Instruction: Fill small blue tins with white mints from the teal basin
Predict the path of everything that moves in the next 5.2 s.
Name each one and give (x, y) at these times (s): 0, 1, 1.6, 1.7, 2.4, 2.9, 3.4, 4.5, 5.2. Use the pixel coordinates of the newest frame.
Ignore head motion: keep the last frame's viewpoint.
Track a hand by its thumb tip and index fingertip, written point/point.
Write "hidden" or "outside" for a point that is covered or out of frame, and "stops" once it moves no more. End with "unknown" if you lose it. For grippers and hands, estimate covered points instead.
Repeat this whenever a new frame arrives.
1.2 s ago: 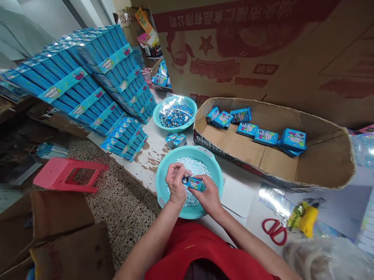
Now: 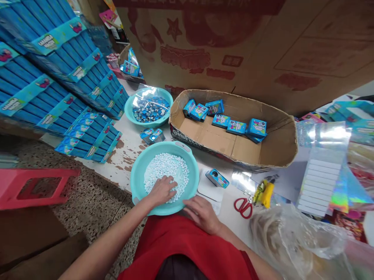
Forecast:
small blue tin: (217, 179) (217, 179) (217, 179) (217, 179) (217, 178) (176, 184) (176, 185) (170, 178) (216, 185)
small blue tin: (237, 127) (237, 127) (230, 132) (229, 133) (230, 142) stops
left hand: (175, 191)/(176, 186) (179, 179)/(176, 181) (164, 164)/(165, 172) (164, 164)/(164, 171) (161, 164)/(164, 173) (158, 162)/(162, 174) (156, 163)/(162, 168) (158, 169)/(163, 175) (166, 184)/(168, 179)
right hand: (188, 207)/(184, 203) (229, 137)/(226, 136) unknown

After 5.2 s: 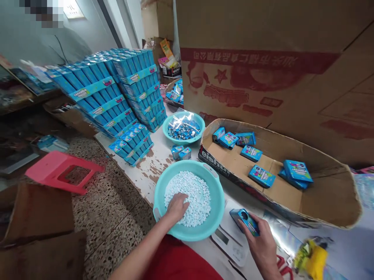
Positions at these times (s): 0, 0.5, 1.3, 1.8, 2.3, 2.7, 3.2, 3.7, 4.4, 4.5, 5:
small blue tin: (262, 177) (262, 177) (262, 177) (262, 177) (257, 172) (259, 189) (206, 204) (196, 207) (198, 201) stops
left hand: (187, 202)/(189, 197) (196, 197)/(194, 191) (198, 210)/(194, 201) (209, 207)/(206, 212) (193, 186)/(193, 188) (194, 186)/(196, 188) (185, 180)/(185, 185) (184, 176)/(184, 182) (186, 174)/(188, 183) (186, 174)/(188, 182) (186, 176)/(187, 174)
right hand: (241, 220)/(248, 212) (207, 210)/(206, 202) (214, 210)/(215, 199) (225, 200)/(219, 188) (255, 180)/(262, 167) (254, 202)/(244, 182) (203, 211)/(203, 197) (194, 211)/(193, 199) (193, 206)/(195, 195) stops

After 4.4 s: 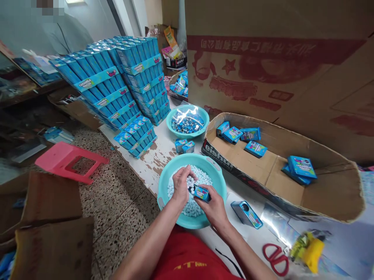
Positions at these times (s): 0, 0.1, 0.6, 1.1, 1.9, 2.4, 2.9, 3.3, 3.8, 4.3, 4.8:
small blue tin: (201, 193) (200, 194) (200, 192) (206, 194) (214, 189) (205, 191) (199, 197) (197, 194) (198, 196) (180, 194) (183, 200)
left hand: (190, 166)/(192, 175) (190, 166)/(192, 174) (191, 168)/(191, 167) (198, 172)/(199, 168) (199, 217)/(194, 215) (193, 183)/(190, 190) (187, 168)/(188, 175) (189, 168)/(189, 172) (195, 168)/(193, 170) (182, 165)/(181, 167) (187, 168)/(185, 168)
right hand: (196, 197)/(198, 187) (196, 197)/(198, 187) (197, 197)/(198, 187) (201, 197)/(203, 187) (210, 190)/(216, 185) (202, 193)/(204, 186) (195, 198)/(196, 190) (195, 198)/(195, 190) (194, 199)/(195, 190) (178, 195)/(185, 189) (180, 200)/(187, 194)

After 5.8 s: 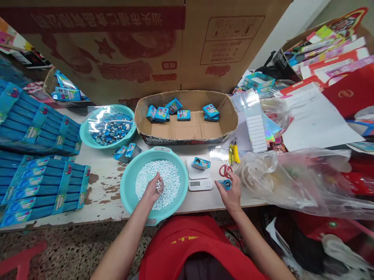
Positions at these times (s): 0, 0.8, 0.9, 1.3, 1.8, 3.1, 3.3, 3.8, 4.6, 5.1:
small blue tin: (201, 163) (174, 183) (172, 184) (173, 182) (205, 167) (203, 167) (203, 167) (202, 164) (172, 179) (202, 165)
left hand: (160, 172)/(160, 179) (154, 160)/(159, 171) (152, 161)/(157, 169) (157, 160)/(159, 168) (163, 183)/(161, 180) (166, 198)/(168, 195) (167, 198)/(168, 195) (164, 192)/(164, 190) (155, 172)/(155, 170) (168, 183)/(164, 188)
right hand: (217, 181)/(226, 171) (170, 187)/(172, 178) (170, 188)/(171, 179) (172, 186)/(173, 177) (201, 171)/(205, 164) (202, 218)/(203, 214) (201, 218)/(202, 213) (200, 167)/(205, 163) (172, 184)/(175, 176) (198, 170)/(202, 165)

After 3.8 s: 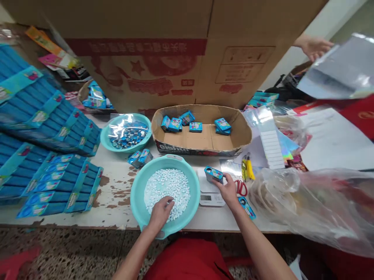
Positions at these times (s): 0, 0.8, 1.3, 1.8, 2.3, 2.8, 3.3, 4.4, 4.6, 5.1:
small blue tin: (214, 175) (184, 187) (214, 176) (210, 177) stops
left hand: (173, 200)/(173, 199) (167, 177)/(167, 175) (178, 192)/(173, 197) (174, 194)/(174, 192) (176, 191)/(175, 189) (181, 187)/(178, 187) (206, 174)/(211, 175) (181, 196)/(181, 194) (189, 181)/(189, 179) (216, 181)/(216, 166)
right hand: (213, 177)/(218, 174) (184, 192)/(188, 184) (211, 180)/(215, 176) (213, 185)/(217, 174) (217, 223)/(217, 218) (217, 227)/(216, 224) (222, 224)/(221, 222) (220, 229)/(219, 226) (220, 231)/(219, 228) (230, 233)/(230, 231)

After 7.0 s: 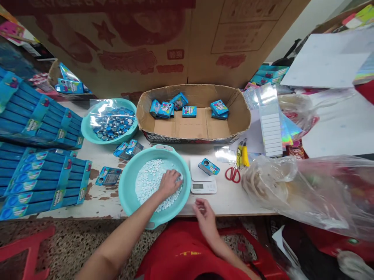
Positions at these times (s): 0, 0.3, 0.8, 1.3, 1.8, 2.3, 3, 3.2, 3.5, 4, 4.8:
small blue tin: (209, 167) (209, 167) (209, 167) (209, 168) (174, 190) (177, 186) (206, 172) stops
left hand: (180, 178)/(179, 175) (172, 202)/(170, 202) (166, 189)/(164, 193) (162, 172)/(163, 176) (149, 165)/(153, 177) (147, 169)/(152, 177) (161, 195)/(162, 190) (162, 195)/(163, 190) (163, 194)/(164, 189) (164, 192)/(165, 186) (173, 178)/(171, 182)
right hand: (196, 203)/(198, 200) (181, 204)/(180, 207) (185, 206)/(186, 206) (207, 171)/(214, 165) (171, 194)/(172, 185) (177, 191)/(179, 182) (218, 181)/(222, 173) (225, 190)/(227, 185) (220, 192)/(222, 185) (206, 180)/(215, 168) (218, 188)/(223, 180)

